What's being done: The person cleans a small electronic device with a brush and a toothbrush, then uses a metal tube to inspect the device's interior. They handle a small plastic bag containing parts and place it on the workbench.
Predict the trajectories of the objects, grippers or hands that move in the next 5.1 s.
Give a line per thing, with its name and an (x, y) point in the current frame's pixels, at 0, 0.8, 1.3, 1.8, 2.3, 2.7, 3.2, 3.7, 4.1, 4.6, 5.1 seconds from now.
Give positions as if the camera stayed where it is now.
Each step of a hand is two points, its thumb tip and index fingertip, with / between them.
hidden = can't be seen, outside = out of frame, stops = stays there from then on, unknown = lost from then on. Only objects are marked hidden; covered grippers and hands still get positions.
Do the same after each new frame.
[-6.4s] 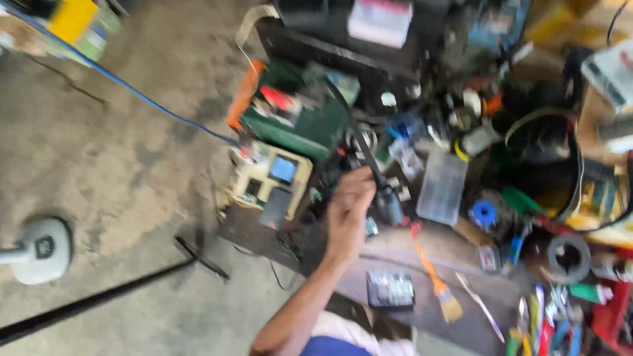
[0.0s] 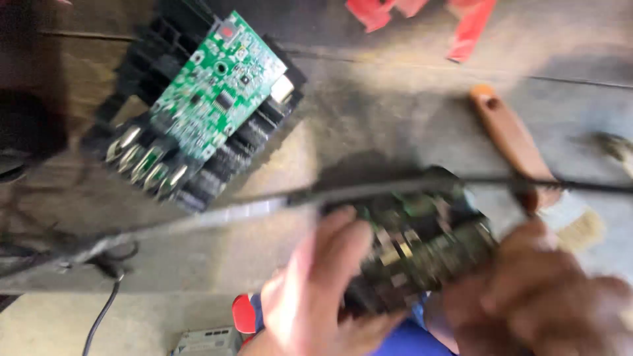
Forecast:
battery pack with green circuit board: (410, 247) (418, 285) (443, 328) outside (405, 280) (396, 281) (406, 300) (416, 336) (408, 329) (406, 335) (392, 309)
short metal tube: hidden (528, 345) (538, 335) (583, 314) (631, 346) outside (559, 337) (549, 329) (542, 318) (537, 326) (500, 302)
left hand: (399, 303)/(360, 227) (396, 311)/(389, 322) outside/(383, 313) outside/(474, 337) (395, 322)/(344, 293) (373, 337)/(340, 272) (390, 353)/(339, 290) (383, 331)/outside (378, 338)/outside (384, 347)/outside outside/(303, 315)
right hand: (452, 288)/(560, 340) (520, 350)/(535, 314) (550, 346)/(550, 307) (606, 340)/(582, 284) outside/(627, 317) outside/(580, 328) (577, 355)/(543, 307) (575, 345)/(535, 299) (575, 340)/(533, 290) (561, 342)/(530, 299) (474, 312)/(503, 281)

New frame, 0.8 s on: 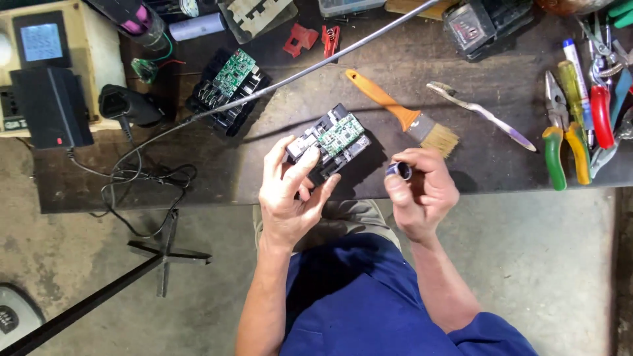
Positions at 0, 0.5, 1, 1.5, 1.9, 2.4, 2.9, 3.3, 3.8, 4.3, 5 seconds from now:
battery pack with green circuit board: (329, 141) (342, 156) (349, 161) (336, 160) (329, 158) (333, 162) (334, 169) (332, 170) (329, 170) (325, 165) (327, 166)
short metal tube: (398, 172) (396, 161) (410, 142) (423, 142) (409, 150) (399, 152) (396, 152) (396, 152) (395, 157) (386, 161) (384, 157)
left hand: (332, 174)/(313, 151) (358, 196)/(309, 145) (371, 209)/(336, 131) (341, 197)/(300, 160) (322, 191)/(298, 152) (335, 204)/(294, 150) (329, 193)/(292, 169) (327, 197)/(295, 185) (329, 196)/(288, 173) (325, 206)/(277, 161) (324, 207)/(280, 159)
right hand: (390, 171)/(399, 157) (398, 160)/(398, 145) (419, 147)/(407, 129) (432, 144)/(417, 129) (416, 152)/(400, 140) (401, 151)/(390, 142) (404, 152)/(388, 141) (409, 154)/(391, 142) (402, 156)/(390, 146) (373, 168)/(385, 149) (368, 162)/(386, 147)

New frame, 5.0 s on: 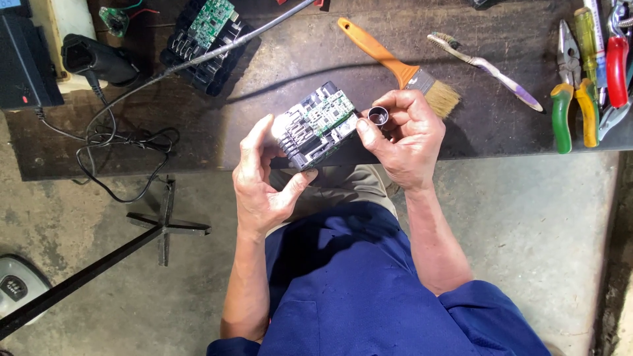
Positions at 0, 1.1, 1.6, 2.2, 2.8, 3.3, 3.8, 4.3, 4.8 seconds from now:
short metal tube: (378, 116) (384, 119) (386, 121) (389, 117) (391, 117) (389, 118) (390, 116) (388, 113) (381, 110)
left hand: (314, 170)/(266, 118) (320, 121)/(272, 91) (320, 124)/(275, 93) (318, 159)/(268, 94) (316, 161)/(267, 96) (311, 164)/(268, 98) (313, 164)/(269, 98) (321, 159)/(268, 100) (324, 148)/(272, 110)
right hand: (361, 121)/(380, 105) (365, 129)/(379, 109) (367, 130)/(378, 110) (379, 122)/(384, 109) (382, 122)/(388, 107) (381, 120)/(386, 107) (381, 121)/(385, 108) (381, 116)/(383, 104) (383, 105)/(373, 98)

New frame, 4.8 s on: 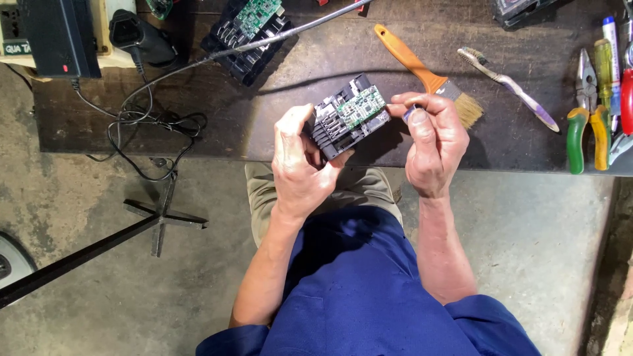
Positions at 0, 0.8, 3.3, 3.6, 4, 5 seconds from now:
left hand: (349, 147)/(306, 104) (281, 197)/(277, 195) unknown
right hand: (416, 109)/(404, 103) (423, 115)/(412, 99) (411, 104)/(407, 106) (408, 107)/(406, 106) (406, 100)/(405, 92) outside

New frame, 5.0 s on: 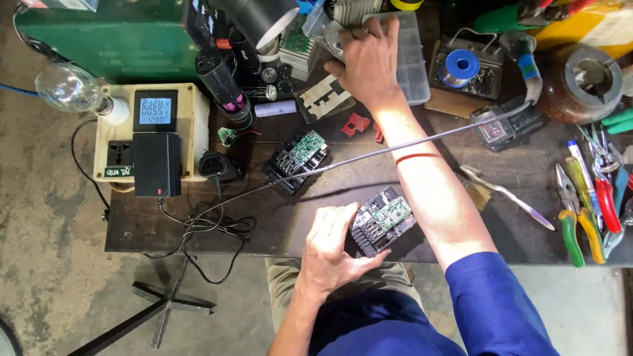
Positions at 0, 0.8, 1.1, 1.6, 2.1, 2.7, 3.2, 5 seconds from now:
small clear zip bag of parts: (329, 35) (454, 143) (484, 224) (478, 240) (476, 236) (477, 238) (470, 237) hidden
left hand: (389, 248)/(355, 206) (384, 247)/(358, 206) (384, 243)/(351, 207) (449, 264)/(431, 237) (444, 252)/(443, 250) (442, 254)/(447, 252) (442, 256)/(443, 253) (300, 218)/(308, 216)
right hand: (330, 64)/(346, 43) (460, 151)/(455, 150) (473, 233)/(473, 230) (468, 240)/(468, 232) (455, 251)/(463, 234) (465, 249)/(464, 235) (459, 247)/(462, 229) unknown

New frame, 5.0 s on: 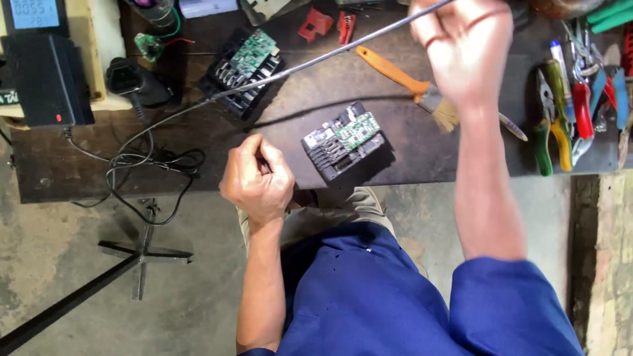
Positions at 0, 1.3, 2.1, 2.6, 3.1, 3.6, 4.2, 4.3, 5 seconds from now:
orange-handled paintbrush: (415, 88) (460, 98) (464, 94) stops
white and purple toothbrush: (507, 123) (534, 113) (520, 104) stops
green circuit board with metal terminals: (247, 57) (247, 57) (247, 57) (247, 57) (250, 59) (259, 64) (265, 78) (264, 78) (266, 84)
left hand: (255, 143)/(264, 139) (346, 175)/(312, 131) (344, 177)/(313, 141) (291, 151)/(267, 124) (242, 93)/(220, 68) (249, 99)/(226, 74) (236, 100)/(240, 112) (235, 100)/(239, 110) (227, 99)/(231, 107)

